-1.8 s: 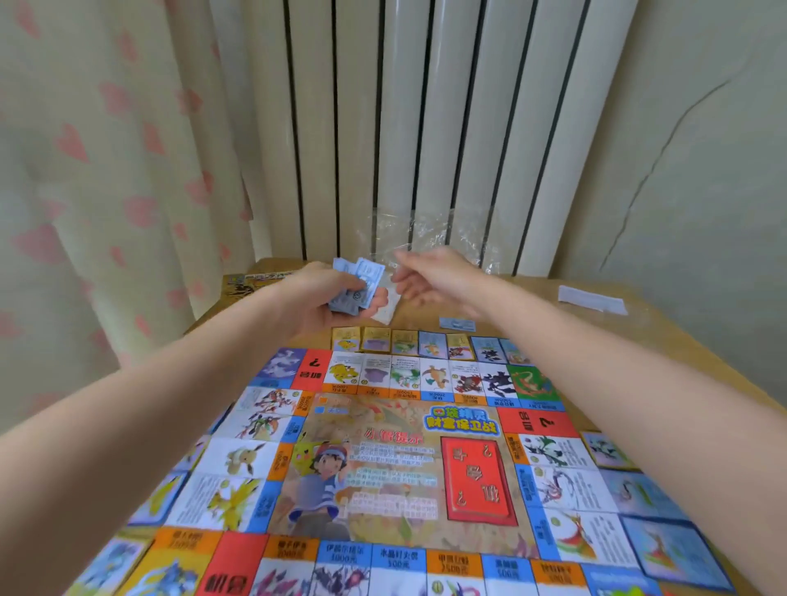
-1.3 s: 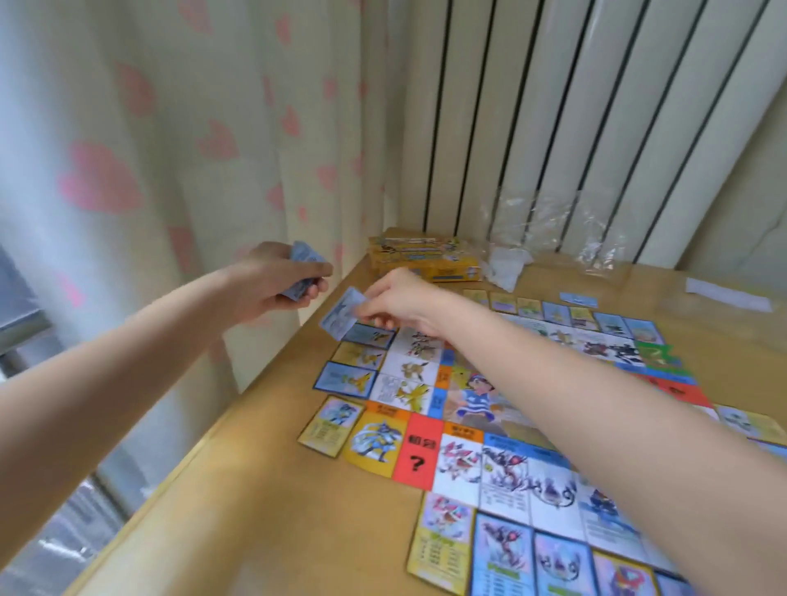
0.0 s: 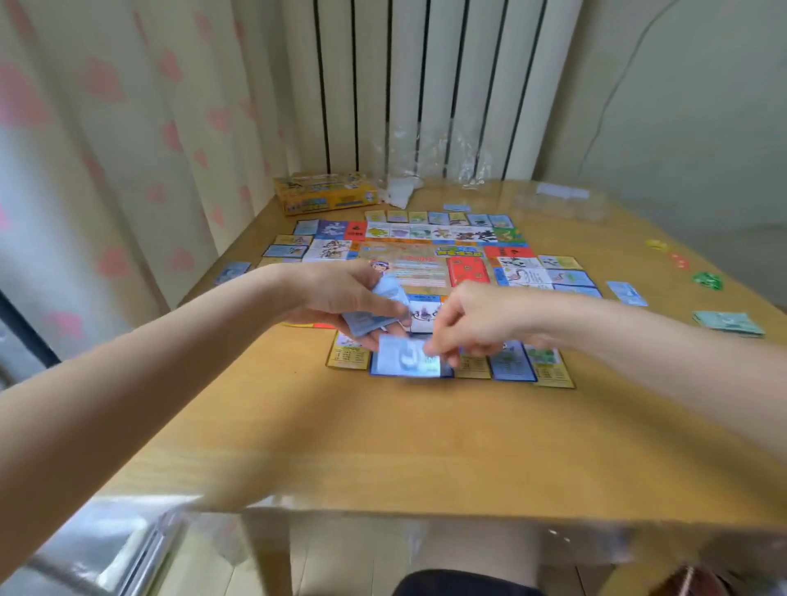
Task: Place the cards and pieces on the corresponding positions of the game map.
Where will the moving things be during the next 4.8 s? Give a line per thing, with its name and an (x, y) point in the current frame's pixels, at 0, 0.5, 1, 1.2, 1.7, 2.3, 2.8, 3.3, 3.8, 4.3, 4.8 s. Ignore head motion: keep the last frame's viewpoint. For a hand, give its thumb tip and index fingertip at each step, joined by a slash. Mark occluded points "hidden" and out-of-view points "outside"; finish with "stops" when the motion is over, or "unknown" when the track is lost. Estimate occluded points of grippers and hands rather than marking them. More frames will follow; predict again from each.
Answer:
stack of blue play money: (376, 307) (421, 293) (615, 256) (687, 260) (728, 300) (735, 295) stops
blue play banknote: (408, 356) (423, 396) stops
stack of green play money: (728, 322) (728, 322) (728, 322) (728, 322) (728, 322) (735, 323) (730, 320) (639, 168) (546, 174) (541, 198) (469, 179)
green play banknote: hidden hidden hidden hidden hidden hidden hidden hidden (571, 194) (600, 268) (600, 267)
left hand: (405, 315)/(404, 325) (436, 289)/(447, 296) (619, 260)/(647, 255) (671, 263)/(675, 270) (703, 288)/(702, 283) (728, 322)/(697, 301) (727, 327)/(708, 310) (647, 159)/(660, 181) (542, 185)/(546, 189) (538, 211)/(543, 209) (471, 189)/(469, 186)
right hand: (421, 358)/(443, 366) (458, 313)/(465, 312) (645, 240)/(630, 238) (691, 261)/(693, 251) (744, 295)/(745, 287) (756, 271)/(730, 269) (728, 334)/(709, 311) (634, 176)/(639, 166) (577, 197)/(586, 187) (592, 264)/(592, 255) (481, 186)/(483, 178)

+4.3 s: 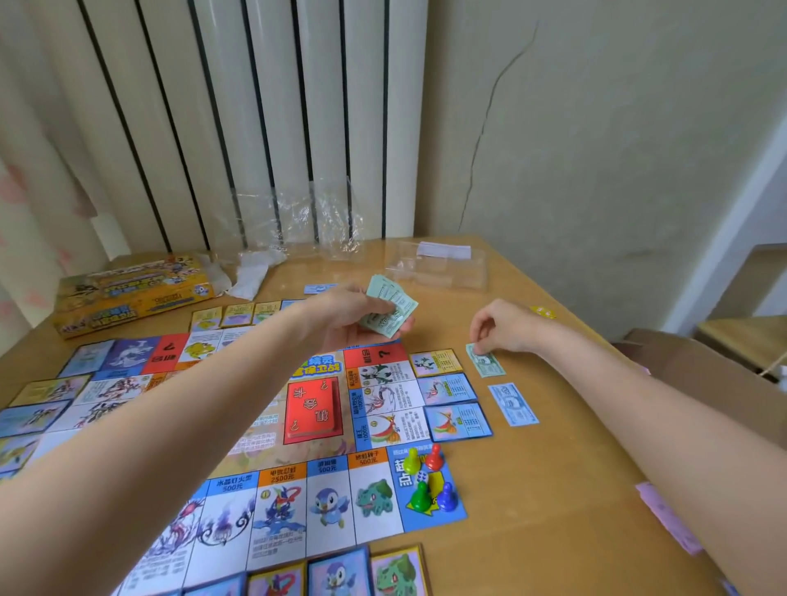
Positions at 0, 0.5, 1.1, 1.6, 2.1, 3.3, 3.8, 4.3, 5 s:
stack of green play money: (387, 306) (292, 281) (173, 258) (115, 256) outside outside outside outside (639, 406)
left hand: (393, 312)/(398, 311) (309, 289)/(307, 283) (194, 250)/(203, 260) (152, 257)/(149, 256) outside (105, 430)/(98, 431) (244, 588)/outside (304, 461)/(327, 479) (591, 397)/(586, 396)
right hand: (475, 356)/(473, 346) (321, 284)/(321, 274) (302, 284)/(301, 282) (146, 235)/(153, 253) outside (108, 423)/(99, 420) outside (343, 495)/(357, 475) (601, 377)/(594, 355)

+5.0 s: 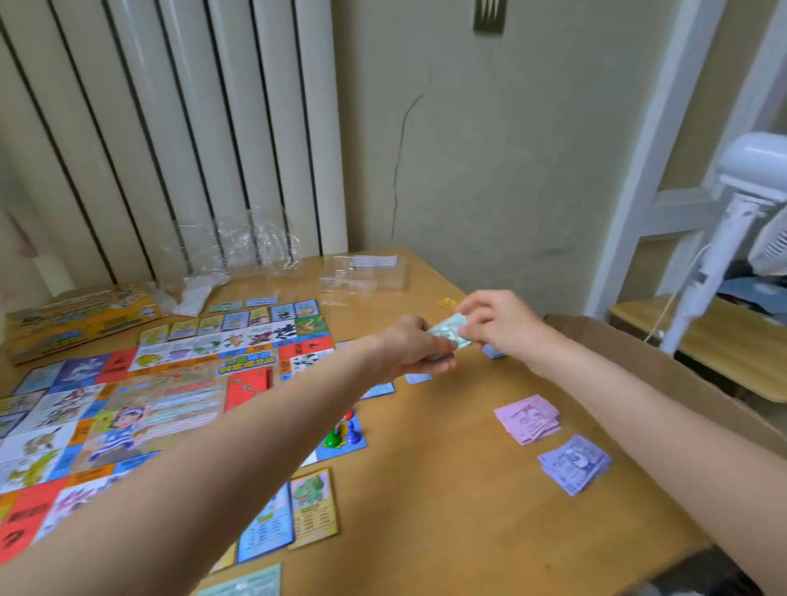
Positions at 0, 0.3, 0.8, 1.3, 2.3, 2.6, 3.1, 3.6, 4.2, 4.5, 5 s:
stack of green play money: (448, 333) (519, 360) (525, 367) stops
stack of pink play money: (528, 419) (528, 419) (537, 421) (534, 420) (389, 331) (372, 342) (351, 331) (182, 280) (173, 298) (128, 286) outside
pink play banknote: hidden hidden hidden hidden (438, 359) (432, 402) stops
left hand: (451, 347)/(446, 345) (499, 371)/(504, 368) (537, 421)/(511, 395) (537, 427)/(507, 406) (394, 337)/(409, 336) (381, 349)/(389, 346) (364, 340)/(367, 336) (204, 271)/(204, 281) (179, 297)/(188, 295) (142, 288)/(143, 284) outside
right hand: (460, 333)/(453, 317) (536, 360)/(527, 348) (535, 340)/(519, 336) (556, 344)/(527, 354) (438, 366)/(439, 348) (424, 406)/(429, 385) (365, 331)/(370, 320) (292, 283)/(283, 283) (291, 277)/(292, 281) (144, 277)/(149, 282) outside

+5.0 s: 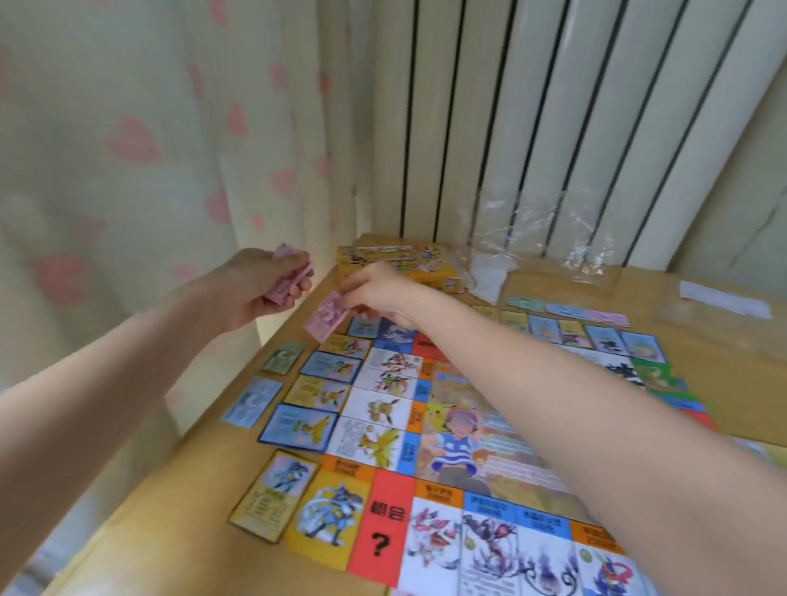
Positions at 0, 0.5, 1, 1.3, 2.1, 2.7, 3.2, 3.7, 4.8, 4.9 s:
stack of pink play money: (287, 273) (297, 302) (403, 345) (444, 533) outside outside outside outside hidden hidden
pink play banknote: hidden hidden hidden (494, 589) outside stops
left hand: (309, 255)/(311, 268) (306, 297)/(319, 299) (420, 366)/(437, 349) (470, 560)/(476, 572) outside outside outside unknown
right hand: (340, 309)/(337, 300) (337, 295)/(334, 292) (428, 355)/(427, 332) outside (765, 577)/(690, 536) outside outside unknown

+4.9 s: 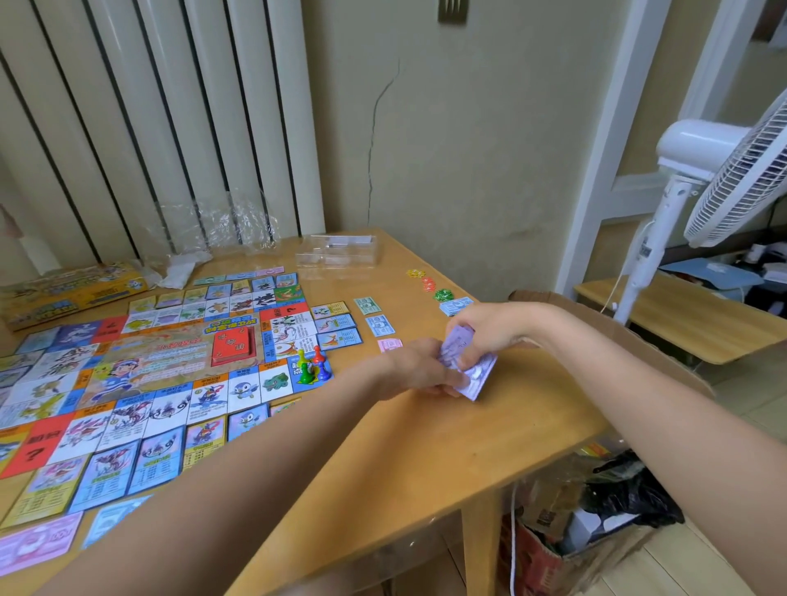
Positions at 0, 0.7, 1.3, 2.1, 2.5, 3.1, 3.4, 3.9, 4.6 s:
stack of purple play money: (467, 361) (317, 311) (251, 268) (85, 248) (84, 265) (98, 259) (119, 256) (123, 256) (137, 247)
purple play banknote: hidden hidden hidden (190, 272) (157, 288) (173, 288) (162, 278) (163, 291) (177, 284)
left hand: (465, 377)/(458, 368) (342, 325)/(348, 330) (294, 295)/(293, 300) (105, 254)/(116, 269) (95, 276)/(106, 293) (116, 272)/(130, 287) (134, 269)/(145, 280) (138, 267)/(155, 277) (147, 257)/(162, 271)
right hand: (454, 367)/(446, 352) (412, 384)/(415, 369) (286, 280)/(290, 280) (203, 261)/(191, 261) (162, 275)/(166, 278) (180, 284)/(187, 279) (167, 278)/(163, 279) (188, 272)/(162, 286) (194, 265)/(179, 270)

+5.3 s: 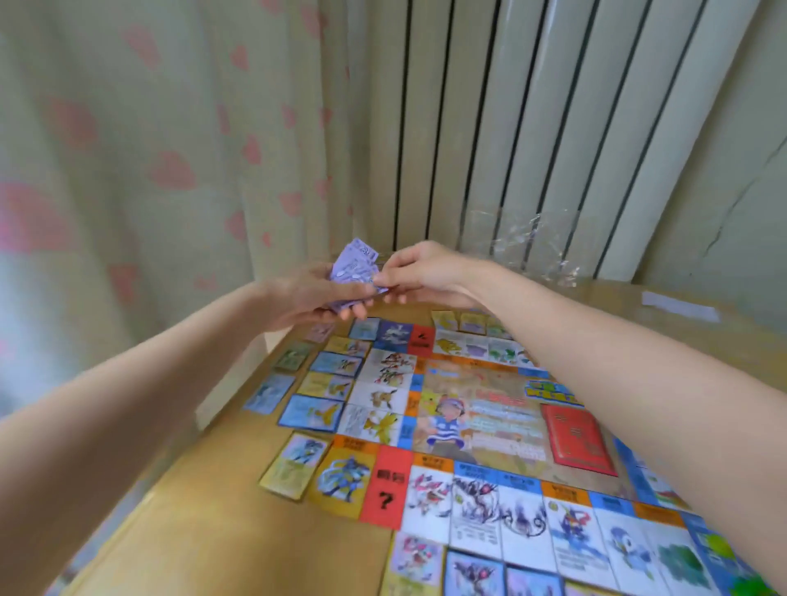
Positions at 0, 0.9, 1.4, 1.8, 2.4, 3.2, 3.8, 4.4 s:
stack of purple play money: (354, 273) (241, 348) (525, 515) outside outside outside outside outside
purple play banknote: hidden (236, 447) (243, 511) outside outside hidden hidden hidden
left hand: (378, 290)/(374, 300) (266, 380)/(247, 400) (573, 544)/(525, 556) outside outside outside outside outside
right hand: (373, 284)/(382, 282) (257, 423)/(273, 389) (524, 536)/(500, 502) outside outside outside outside outside

